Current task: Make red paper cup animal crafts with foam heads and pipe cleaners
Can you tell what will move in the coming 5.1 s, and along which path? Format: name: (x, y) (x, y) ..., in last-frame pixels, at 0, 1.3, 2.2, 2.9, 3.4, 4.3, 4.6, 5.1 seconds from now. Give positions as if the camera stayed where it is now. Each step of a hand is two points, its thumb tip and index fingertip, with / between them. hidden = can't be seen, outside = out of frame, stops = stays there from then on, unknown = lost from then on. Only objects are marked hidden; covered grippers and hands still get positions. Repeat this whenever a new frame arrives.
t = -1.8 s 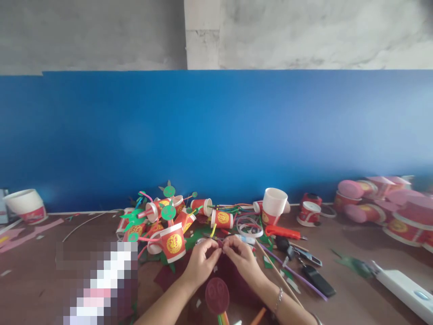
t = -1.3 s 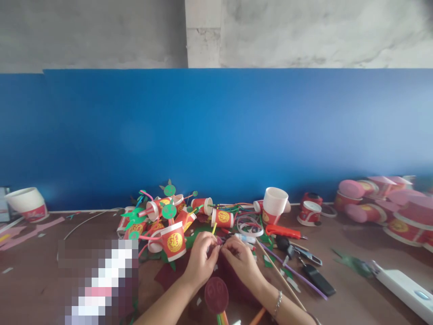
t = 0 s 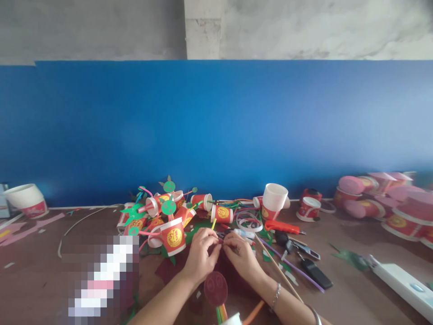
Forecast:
red paper cup animal with maroon foam head: (219, 303) (219, 303) (235, 293) (234, 294) (234, 293) (235, 293) (235, 296) (235, 297)
small maroon foam ear piece: (221, 242) (224, 244) (226, 250) stops
left hand: (218, 244)/(220, 249) (215, 230)/(215, 237) (227, 269)/(224, 273) (226, 269)/(224, 273) (226, 270)/(222, 272) (229, 269)/(224, 272) (230, 271)/(224, 274) (227, 272)/(224, 276)

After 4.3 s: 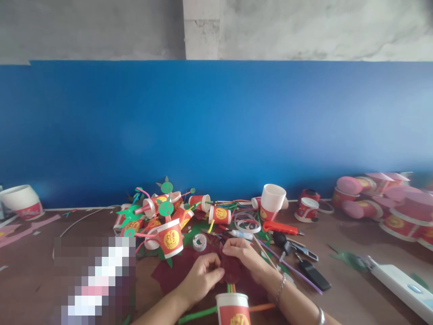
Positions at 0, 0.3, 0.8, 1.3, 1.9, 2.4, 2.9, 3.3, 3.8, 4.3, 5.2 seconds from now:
red paper cup animal with maroon foam head: (231, 296) (232, 299) (232, 300) (231, 298) (228, 298) (220, 291) (220, 291) (221, 303) (233, 300) (225, 303) (225, 303)
small maroon foam ear piece: (223, 254) (223, 254) (223, 255) (221, 255) (212, 253) (204, 251) (205, 251) (212, 251) (221, 250) (214, 255) (213, 257)
left hand: (227, 272)/(221, 275) (227, 273)/(221, 277) (224, 274)/(221, 278) (224, 271)/(219, 275) (225, 264)/(215, 268) (198, 240)/(198, 268) (204, 239)/(203, 248) (216, 249)/(218, 247) (211, 256)/(215, 250) (211, 269)/(216, 255) (207, 269)/(209, 256)
right hand: (222, 251)/(226, 256) (224, 249)/(227, 253) (221, 252)/(226, 257) (220, 255)/(221, 252) (222, 241)/(220, 240) (228, 253)/(224, 252) (228, 257)/(222, 253) (222, 258)/(226, 273) (229, 254)/(234, 263) (224, 242)/(224, 251) (224, 267)/(215, 259)

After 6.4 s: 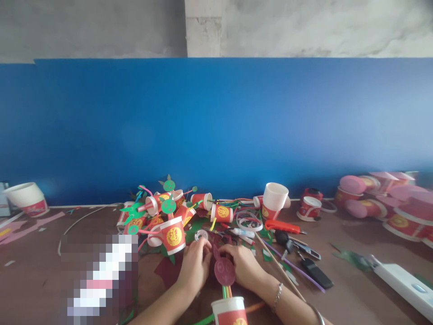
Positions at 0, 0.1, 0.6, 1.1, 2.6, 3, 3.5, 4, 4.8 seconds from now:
small maroon foam ear piece: hidden (211, 244) (217, 242) (223, 233) (217, 230) (210, 227) (210, 226) (211, 226) (214, 227)
black-handled scissors: (225, 237) (225, 237) (225, 237) (225, 237) (225, 237) (233, 236) (232, 239) (226, 245) (224, 241)
left hand: (207, 254)/(211, 252) (209, 249)/(211, 246) (213, 242)/(214, 251) (219, 229)/(221, 236) (216, 223)/(214, 230) (209, 222)/(210, 227) (209, 221)/(209, 225) unknown
right hand: (227, 264)/(216, 256) (224, 260)/(217, 255) (221, 242)/(221, 251) (229, 230)/(229, 244) (237, 241)/(228, 234) (241, 239)/(235, 228) (241, 245)/(232, 234) (224, 254)/(224, 249) (220, 248)/(222, 248)

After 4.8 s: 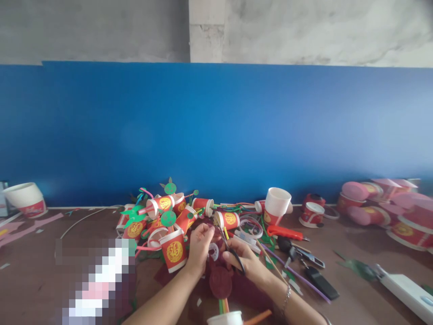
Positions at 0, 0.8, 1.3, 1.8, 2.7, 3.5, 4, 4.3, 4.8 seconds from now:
small maroon foam ear piece: (216, 232) (217, 233) (217, 232) (216, 233) (217, 233) (216, 233) (220, 236) stops
left hand: (216, 226)/(213, 235) (217, 226)/(214, 235) (217, 227)/(213, 236) (217, 227)/(213, 236) (218, 228)/(213, 237) (215, 227)/(210, 229) (218, 229)/(214, 236) (221, 231)/(216, 239) (222, 233)/(218, 241)
right hand: (222, 255)/(224, 254) (223, 254)/(225, 255) (222, 252)/(226, 257) (222, 253)/(227, 259) (222, 255)/(227, 260) (224, 249)/(231, 246) (221, 254)/(225, 251) (220, 258)/(224, 254) (220, 258)/(225, 255)

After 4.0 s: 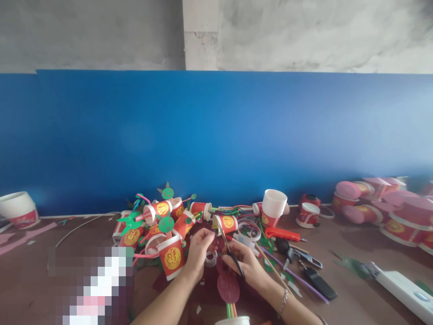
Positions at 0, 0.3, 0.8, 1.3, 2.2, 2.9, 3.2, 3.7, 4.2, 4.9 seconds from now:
small maroon foam ear piece: (218, 240) (220, 241) (221, 242) (220, 241) (214, 233) (218, 237) (223, 235) (226, 236) (226, 241) (228, 245)
black-handled scissors: (229, 250) (229, 251) (228, 251) (229, 251) (227, 262) (229, 266) stops
left hand: (216, 233)/(212, 240) (219, 235)/(214, 243) (220, 237)/(217, 245) (221, 236)/(216, 244) (214, 230)/(212, 233) (217, 232)/(211, 235) (222, 238)/(226, 231) (225, 243)/(233, 235) (225, 242)/(228, 242) (227, 244)/(228, 250)
right hand: (220, 259)/(224, 256) (219, 262)/(223, 259) (219, 262)/(224, 259) (219, 261)/(228, 261) (233, 275)/(225, 261) (243, 236)/(238, 236) (235, 241)/(231, 243) (232, 243)/(227, 245) (232, 245)/(228, 249) (231, 246)/(227, 253)

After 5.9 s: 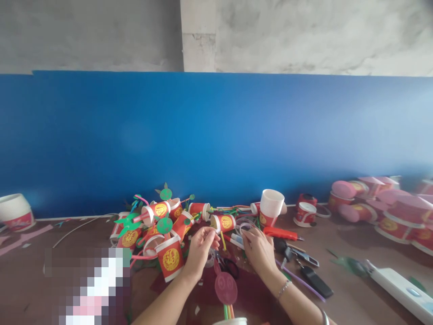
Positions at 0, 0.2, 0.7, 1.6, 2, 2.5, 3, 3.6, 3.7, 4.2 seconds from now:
small maroon foam ear piece: (217, 237) (219, 238) (225, 239) (224, 244) (224, 245) (224, 243) (226, 241) (223, 240) (222, 238) (224, 242)
left hand: (216, 231)/(216, 234) (218, 237)/(220, 237) (225, 239)/(228, 241) (225, 239)/(224, 247) (226, 240)/(224, 248) (226, 241)/(226, 250) (225, 240)/(229, 243) (223, 241)/(222, 247) stops
right hand: (245, 235)/(240, 233) (238, 237)/(234, 232) (233, 239)/(234, 247) (224, 246)/(226, 255) (225, 246)/(227, 255) (224, 248)/(229, 253) (224, 244)/(227, 252) (226, 242)/(226, 247) (228, 241)/(227, 243) (226, 244)/(226, 252)

